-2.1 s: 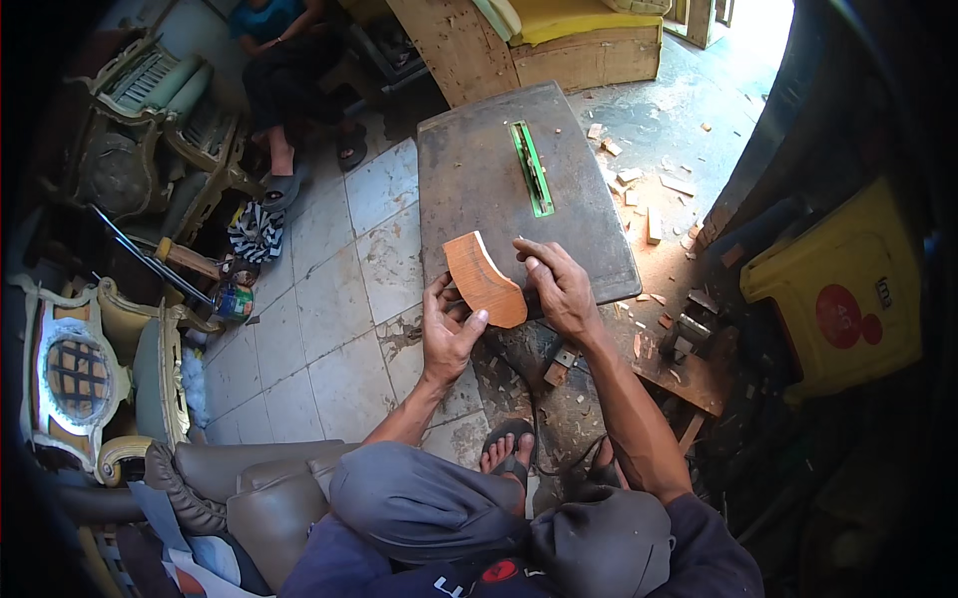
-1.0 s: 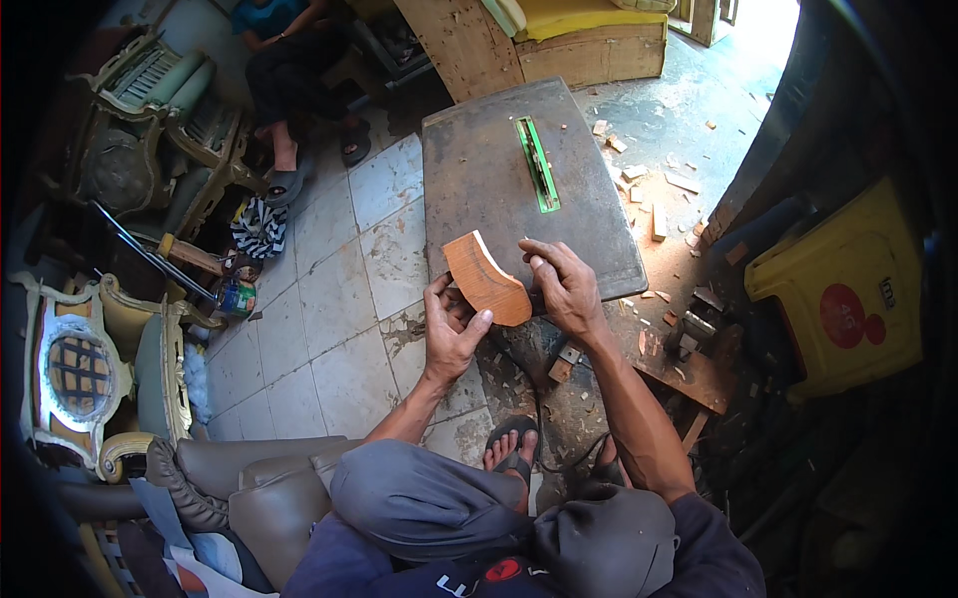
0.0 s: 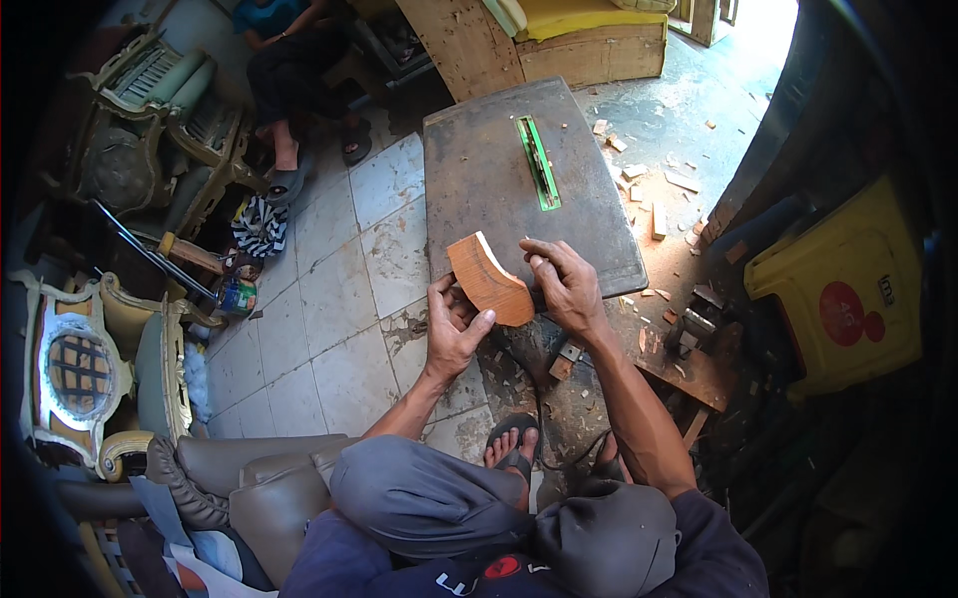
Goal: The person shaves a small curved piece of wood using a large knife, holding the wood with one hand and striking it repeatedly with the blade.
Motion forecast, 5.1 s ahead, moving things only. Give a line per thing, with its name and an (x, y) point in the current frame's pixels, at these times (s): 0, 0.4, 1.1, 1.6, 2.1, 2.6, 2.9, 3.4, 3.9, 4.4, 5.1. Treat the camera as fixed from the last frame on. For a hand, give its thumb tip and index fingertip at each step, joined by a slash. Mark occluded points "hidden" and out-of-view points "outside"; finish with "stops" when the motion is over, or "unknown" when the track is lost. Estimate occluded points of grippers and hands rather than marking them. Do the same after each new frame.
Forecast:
small curved wood piece: (489, 280) (493, 284) (512, 293) (604, 366) (653, 392) (703, 388) (701, 385) (590, 397) (572, 359) (575, 358) (644, 361)
large dark-bladed knife: hidden hidden hidden (771, 510) (774, 512) (768, 418) (707, 391) (714, 409) (775, 354) (763, 345) (681, 350)
wooden base board with metal clamp: (686, 368) (686, 368) (686, 368) (686, 368) (686, 368) (686, 368) (686, 368) (667, 352) (678, 329) (682, 328) (711, 333)
left hand: (490, 312)/(459, 273) (487, 315)/(463, 271) (478, 289)/(501, 269) (593, 369)/(599, 346) (644, 369)/(651, 372) (688, 369)/(678, 380) (696, 370)/(682, 372) (571, 385)/(576, 379) (548, 342)/(560, 338) (556, 341)/(569, 340) (621, 336)/(621, 337)

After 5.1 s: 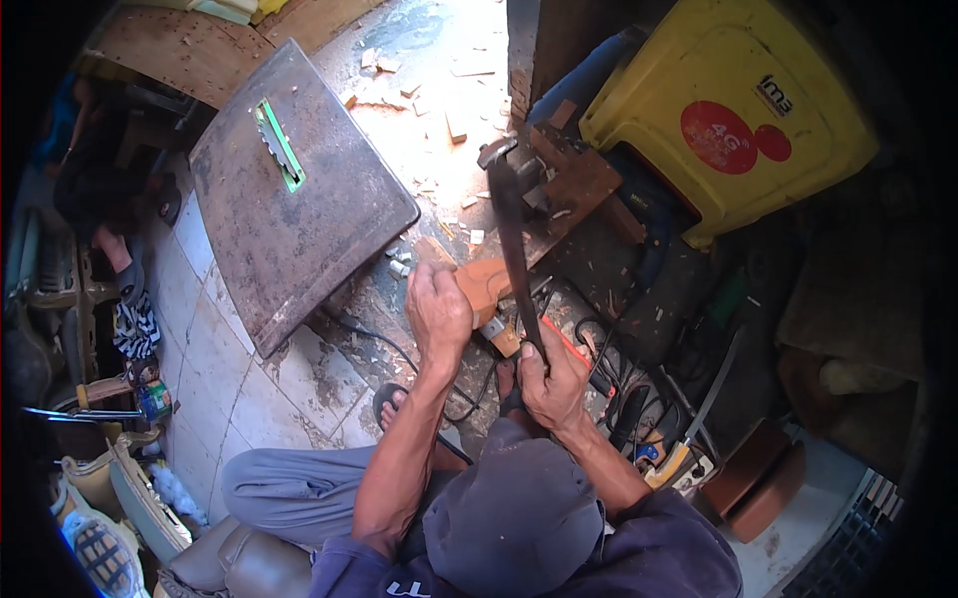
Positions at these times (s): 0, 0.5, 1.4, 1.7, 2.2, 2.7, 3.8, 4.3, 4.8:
small curved wood piece: (484, 286) (482, 284) (494, 280) (496, 281) (499, 281) stops
large dark-bladed knife: (515, 260) (688, 380) (511, 284) (524, 327) (512, 265) (515, 260) (581, 288) (515, 265) (513, 257)
left hand: (440, 273)/(448, 270) (431, 269)/(441, 277) (441, 264)/(446, 271) (441, 263)/(448, 271) (441, 241)/(441, 246) (451, 250)/(450, 254) (459, 253)/(442, 242) (467, 258)/(459, 260) (458, 259)/(453, 260)
right hand: (530, 347)/(534, 319) (555, 369)/(547, 350) (538, 356)/(536, 345) (534, 356)/(541, 339) (532, 335)/(526, 327) (531, 339)/(526, 327) (543, 341)/(540, 326) (531, 328)/(533, 311) (529, 330)/(528, 316)

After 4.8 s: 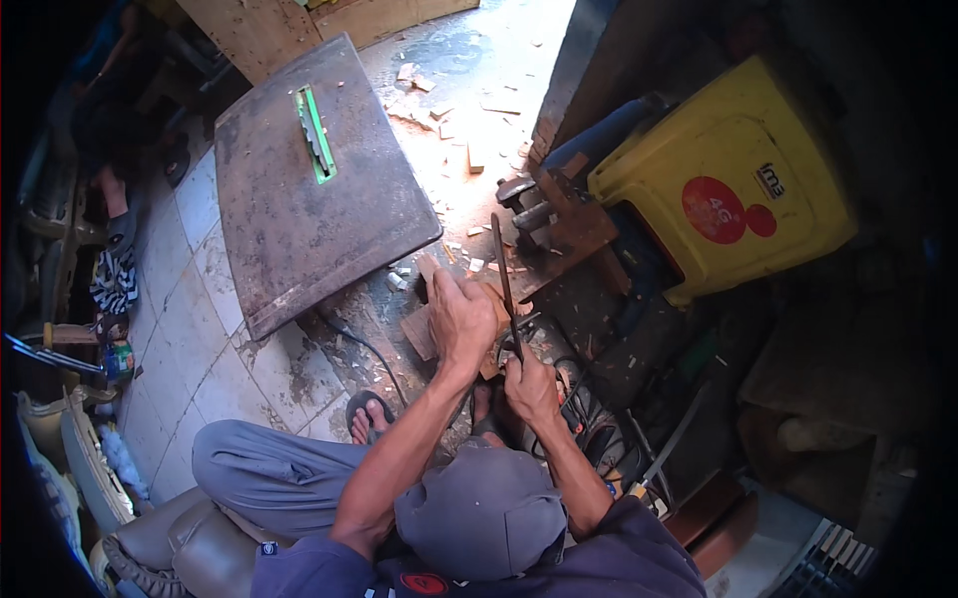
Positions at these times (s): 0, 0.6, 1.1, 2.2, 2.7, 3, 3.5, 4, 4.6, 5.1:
small curved wood piece: (498, 309) (502, 309) (507, 316) (512, 301) (513, 302) (492, 308) (466, 309) stops
large dark-bladed knife: (506, 289) (541, 296) (517, 279) (514, 268) (515, 267) (492, 274) (464, 287) (552, 295) (584, 351) (472, 312)
table saw with green blade slot: (320, 184) (320, 184) (320, 184) (283, 174) (254, 168) (262, 185) (264, 177) stops
left hand: (460, 282)/(453, 282) (469, 290)/(456, 289) (362, 263)/(372, 269) (294, 246)/(319, 248) (208, 241)/(216, 237) (218, 275)/(229, 273) (445, 342)/(472, 315) (448, 336)/(466, 315) (437, 338)/(468, 318) (441, 343)/(469, 323)
right hand: (511, 358)/(512, 346) (526, 360)/(517, 349) (517, 358)/(518, 345) (517, 344)/(517, 332) (519, 347)/(518, 341) (513, 347)/(514, 331) (492, 353)/(490, 338) (501, 350)/(499, 333) (499, 361)/(493, 350) (494, 361)/(496, 353)

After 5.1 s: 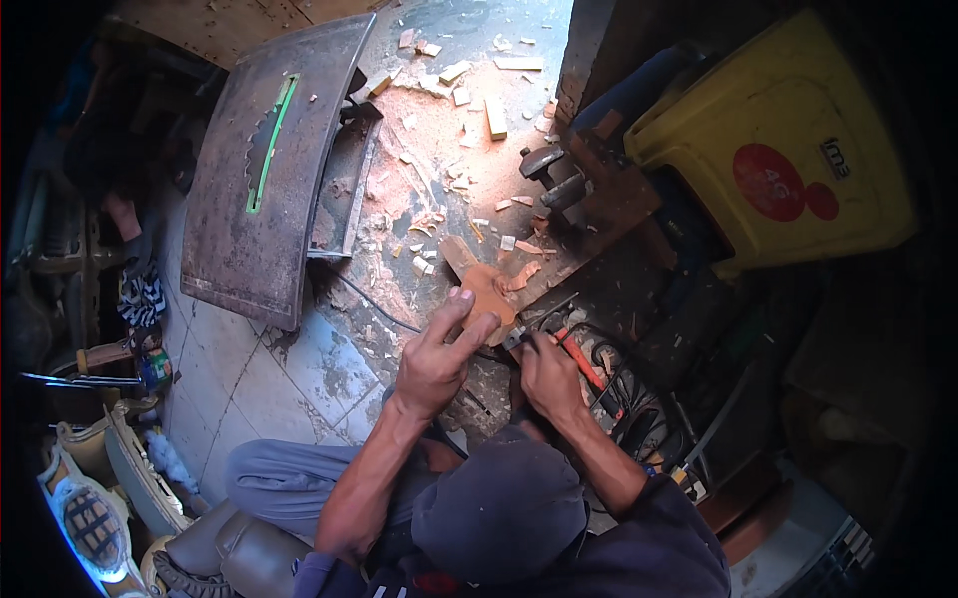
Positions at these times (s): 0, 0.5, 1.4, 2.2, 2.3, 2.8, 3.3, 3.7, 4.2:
large dark-bladed knife: (501, 296) (501, 292) (508, 271) (510, 261) (506, 256) (679, 237) (499, 285) (507, 257) (629, 313)
left hand: (468, 338)/(496, 318) (465, 338)/(489, 321) (457, 340)/(482, 321) (456, 327)/(428, 302) (462, 320)/(431, 296) (456, 324)/(428, 295) (475, 329)/(449, 297) (471, 318)/(441, 286) (465, 321)/(434, 290)
right hand: (527, 349)/(530, 339) (523, 349)/(525, 337) (522, 348)/(526, 341) (527, 351)/(525, 334) (521, 342)/(519, 324) (579, 366)/(554, 351) (530, 354)/(530, 344) (523, 340)/(524, 328) (540, 361)/(538, 349)

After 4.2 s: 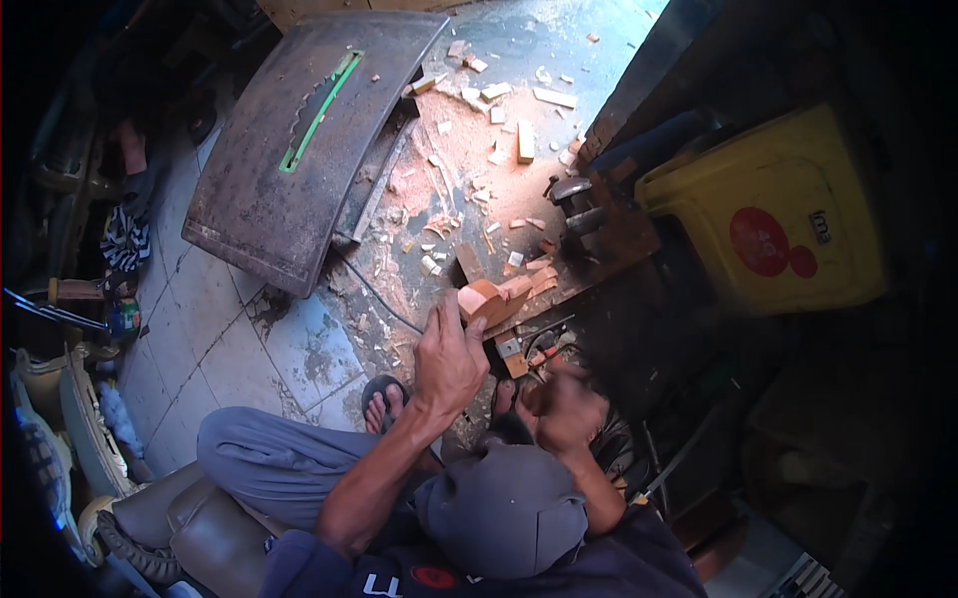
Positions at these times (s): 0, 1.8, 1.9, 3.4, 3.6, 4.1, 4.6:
large dark-bladed knife: (626, 338) (574, 270) (611, 280) (669, 359) (511, 279) (641, 320) (531, 276)
left hand: (475, 325)/(452, 290) (493, 299)/(474, 265) (489, 303)/(469, 266) (477, 317)/(457, 282) (489, 319)/(468, 283) (492, 314)/(471, 280) (481, 313)/(462, 282)
right hand: (541, 371)/(538, 362) (545, 356)/(545, 349) (546, 362)/(545, 353) (533, 369)/(534, 353) (523, 358)/(529, 354) (535, 351)/(535, 334) (546, 348)/(538, 334)

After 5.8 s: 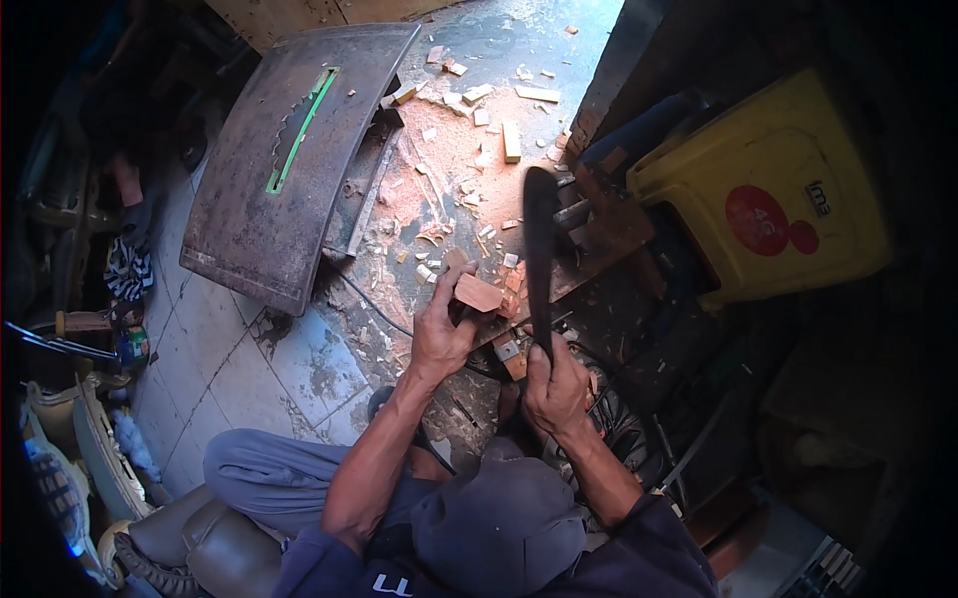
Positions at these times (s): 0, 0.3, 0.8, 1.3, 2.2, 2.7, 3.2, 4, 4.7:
small curved wood piece: (481, 296) (478, 297) (480, 297) (507, 303) (501, 296) (498, 300) (484, 331) (582, 357) (559, 351)
large dark-bladed knife: (539, 266) (544, 278) (619, 315) (533, 263) (520, 250) (511, 263) (485, 302) (560, 289) (663, 331)
left hand: (478, 315)/(467, 268) (469, 315)/(464, 265) (472, 313)/(466, 267) (483, 322)/(479, 270) (491, 320)/(471, 274) (460, 303)/(442, 272) (465, 340)/(451, 316) (476, 350)/(472, 339) (546, 378)/(546, 307)
right hand: (530, 347)/(531, 322) (525, 357)/(527, 330) (530, 355)/(531, 330) (539, 353)/(540, 343) (539, 355)/(539, 339) (528, 350)/(532, 331) (504, 382)/(502, 369) (542, 361)/(539, 349) (612, 384)/(613, 370)

